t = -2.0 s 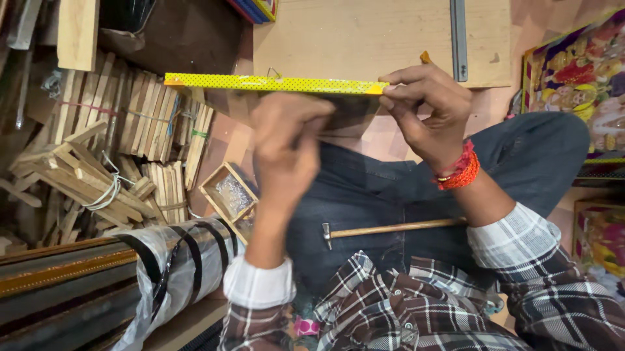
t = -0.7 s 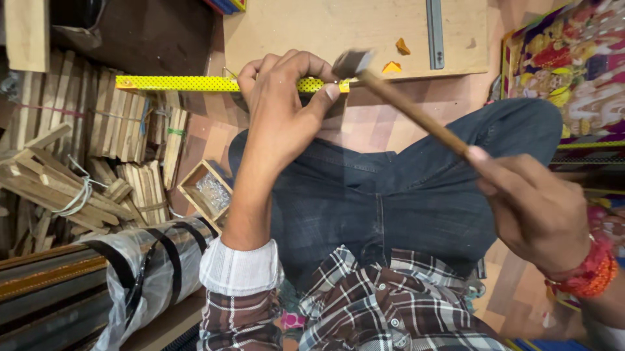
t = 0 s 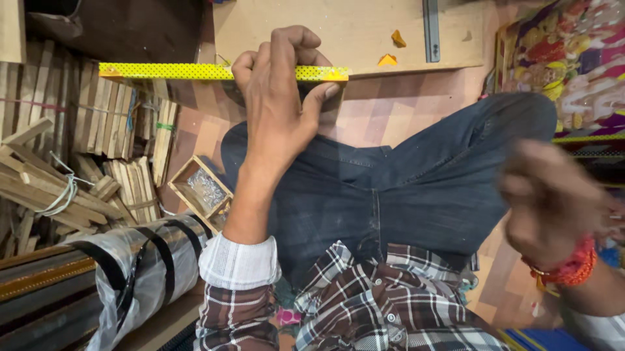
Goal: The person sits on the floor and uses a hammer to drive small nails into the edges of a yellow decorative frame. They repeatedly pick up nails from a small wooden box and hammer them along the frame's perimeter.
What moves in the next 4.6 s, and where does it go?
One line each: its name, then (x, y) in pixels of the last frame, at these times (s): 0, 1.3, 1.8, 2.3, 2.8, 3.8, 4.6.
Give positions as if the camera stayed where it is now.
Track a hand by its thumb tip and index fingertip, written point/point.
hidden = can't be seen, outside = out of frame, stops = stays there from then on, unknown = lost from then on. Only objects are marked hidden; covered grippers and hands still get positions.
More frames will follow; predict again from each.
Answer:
yellow-edged picture frame: (225, 82) (221, 84) (222, 85) (359, 97) (375, 103) (363, 110) (369, 106)
wooden-handled hammer: hidden (432, 106) (415, 145) (400, 71) (227, 40) (219, 28) (231, 42)
left hand: (330, 85)/(310, 39) (340, 92)/(325, 63) (343, 90)/(328, 71) (258, 67)/(244, 53) (257, 88)/(253, 86) (206, 179)/(203, 169) (253, 98)/(252, 94)
right hand: (501, 175)/(501, 145) (469, 173)/(470, 140) (442, 208)/(441, 169) (406, 171)/(400, 139) (264, 112)/(275, 95) (259, 104)/(274, 96) (266, 101)/(263, 89)

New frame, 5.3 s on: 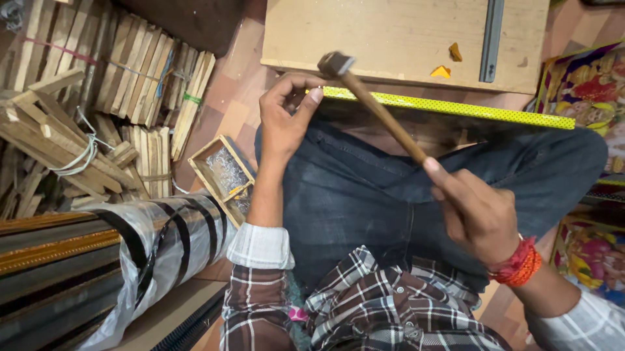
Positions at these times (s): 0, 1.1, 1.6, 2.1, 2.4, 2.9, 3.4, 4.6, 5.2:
yellow-edged picture frame: (439, 119) (431, 116) (432, 117) (308, 88) (311, 85) (308, 88) (308, 99) (309, 102) (306, 94)
wooden-handled hammer: (395, 129) (373, 132) (365, 131) (397, 231) (416, 240) stops
orange-gold corner piece: (455, 52) (455, 52) (455, 52) (455, 52) (455, 52) (450, 53) (421, 83) (436, 107) (434, 96)
left hand: (318, 90)/(317, 84) (328, 97)/(320, 80) (327, 97)/(318, 81) (199, 61)/(190, 51) (282, 71)/(288, 56) (427, 89)/(432, 55) (408, 94)/(423, 66) (400, 102)/(426, 76) (230, 155)/(229, 156)
right hand: (434, 185)/(423, 153) (435, 185)/(417, 155) (429, 178)/(410, 146) (442, 225)/(440, 211) (471, 59)/(473, 47) (450, 55)/(459, 41) (431, 87)/(438, 75) (441, 115)/(453, 109) (435, 107)/(443, 101)

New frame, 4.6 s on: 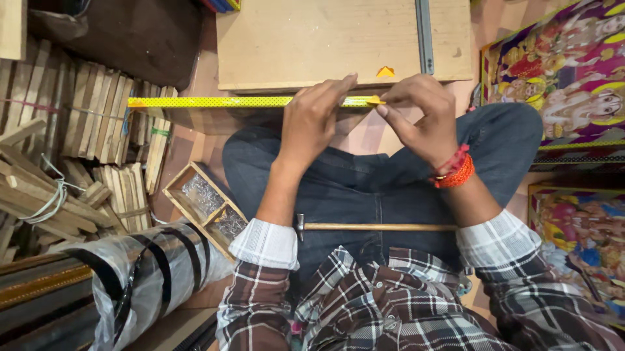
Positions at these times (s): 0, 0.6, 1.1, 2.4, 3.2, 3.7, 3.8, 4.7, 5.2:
yellow-edged picture frame: (256, 111) (255, 106) (257, 110) (269, 105) (271, 107) (267, 110) stops
wooden-handled hammer: (376, 227) (376, 227) (376, 227) (376, 227) (425, 153) (450, 138) (448, 139) (497, 151) (432, 139)
left hand: (340, 100)/(355, 72) (202, 177)/(203, 179) (208, 186)/(208, 182) (364, 102)/(363, 95) (369, 100)/(366, 95) (368, 103)/(366, 98) (368, 103)/(365, 97) (364, 110)/(357, 79) (363, 111)/(354, 80)
right hand: (378, 105)/(386, 98) (375, 100)/(379, 93) (374, 102)/(380, 99) (382, 226)/(371, 197) (436, 201)/(430, 176) (457, 194)/(458, 166) (462, 192)/(461, 161) (469, 192)/(475, 169) (457, 196)/(447, 166)

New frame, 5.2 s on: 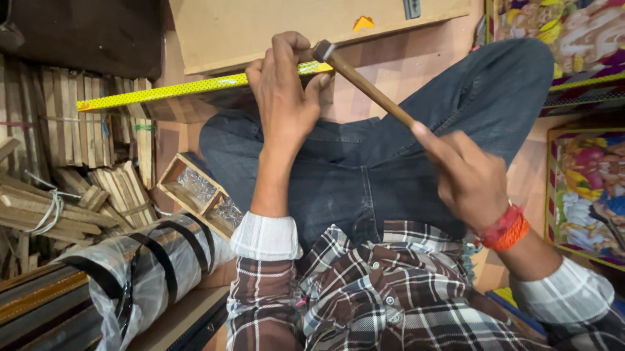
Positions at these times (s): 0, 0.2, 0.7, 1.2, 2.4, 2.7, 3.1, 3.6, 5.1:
yellow-edged picture frame: (207, 96) (205, 99) (207, 100) (206, 99) (339, 82) (320, 88) (313, 73) (318, 75) (322, 90)
wooden-handled hammer: (389, 105) (381, 106) (389, 107) (393, 105) (165, 4) (164, 14) (163, 5) (167, 7) (288, 110)
orange-gold corner piece: (325, 67) (322, 69) (328, 71) (329, 70) (223, 77) (187, 80) (183, 67) (184, 67) hidden
left hand: (324, 77)/(302, 43) (325, 79)/(301, 46) (323, 81)/(302, 48) (331, 79)/(317, 58) (207, 69)/(205, 68) (190, 128)/(179, 118) (188, 170)/(183, 165) (175, 165)/(174, 163) (201, 84)/(200, 75)
right hand: (442, 161)/(422, 131) (438, 163)/(418, 130) (434, 160)/(414, 129) (432, 159)/(421, 128) (207, 95)/(209, 67) (204, 91)/(210, 75) (206, 75)/(212, 61) (208, 78)/(214, 62) (401, 148)/(352, 120)

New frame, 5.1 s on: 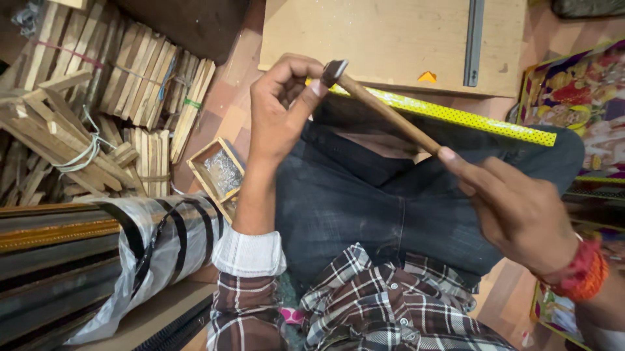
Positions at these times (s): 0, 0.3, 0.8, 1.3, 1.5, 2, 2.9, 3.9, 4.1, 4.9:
yellow-edged picture frame: (430, 121) (429, 116) (423, 116) (425, 118) (426, 120) (367, 91) (296, 57) (290, 76) stops
wooden-handled hammer: (405, 127) (431, 106) (417, 109) (404, 112) (397, 111) (410, 202) (405, 231) stops
orange-gold corner piece: hidden (321, 76) (322, 75) (320, 77) (320, 79) (257, 45) (189, 24) (180, 49) (180, 47) (178, 38)
orange-gold corner piece: (427, 77) (427, 77) (427, 77) (427, 77) (427, 77) (427, 77) (436, 40) (402, 66) (398, 73) (400, 76)
left hand: (324, 83)/(323, 76) (334, 86)/(327, 64) (336, 90)/(321, 65) (336, 91)/(319, 65) (336, 91)/(319, 62) (275, 60)/(257, 39) (397, 73)/(414, 32) (382, 75)/(398, 47) (370, 82)/(397, 52) (320, 75)/(319, 53)
right hand: (484, 188)/(461, 151) (493, 183)/(487, 146) (510, 172)/(501, 132) (483, 173)/(460, 134) (479, 178)/(448, 134) (464, 236)/(441, 209) (446, 55)/(444, 44) (402, 69)/(418, 56) (399, 78)/(413, 63) (411, 82)/(418, 76)

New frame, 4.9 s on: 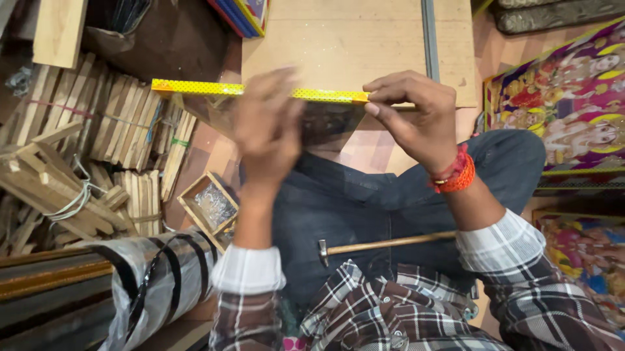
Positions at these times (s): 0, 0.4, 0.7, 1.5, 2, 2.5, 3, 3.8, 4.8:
yellow-edged picture frame: (264, 105) (266, 104) (267, 104) (261, 93) (262, 93) (259, 99) (258, 100) (254, 98) (329, 103)
wooden-handled hammer: (393, 242) (393, 242) (393, 242) (393, 242) (412, 237) (426, 142) (471, 131) (449, 120) (487, 110)
orange-gold corner piece: (161, 86) (163, 76) (162, 76) (164, 73) (172, 70) (169, 81) (167, 78) (163, 76) hidden
orange-gold corner piece: (361, 98) (362, 89) (362, 91) (361, 97) (363, 96) (361, 99) (359, 101) (356, 102) (306, 76)
left hand: (291, 105)/(287, 86) (214, 193)/(215, 184) (218, 196)/(218, 191) (352, 98)/(348, 93) (349, 104)/(347, 98) (353, 107)/(345, 99) (351, 112)/(340, 85) (345, 110)/(331, 73) (323, 95)/(298, 80)
right hand: (372, 103)/(376, 98) (369, 97)/(375, 93) (369, 98)/(376, 95) (350, 107)/(360, 100) (418, 245)/(393, 219) (475, 183)/(460, 156) (490, 178)/(483, 149) (476, 167)/(462, 136) (466, 182)/(485, 142)

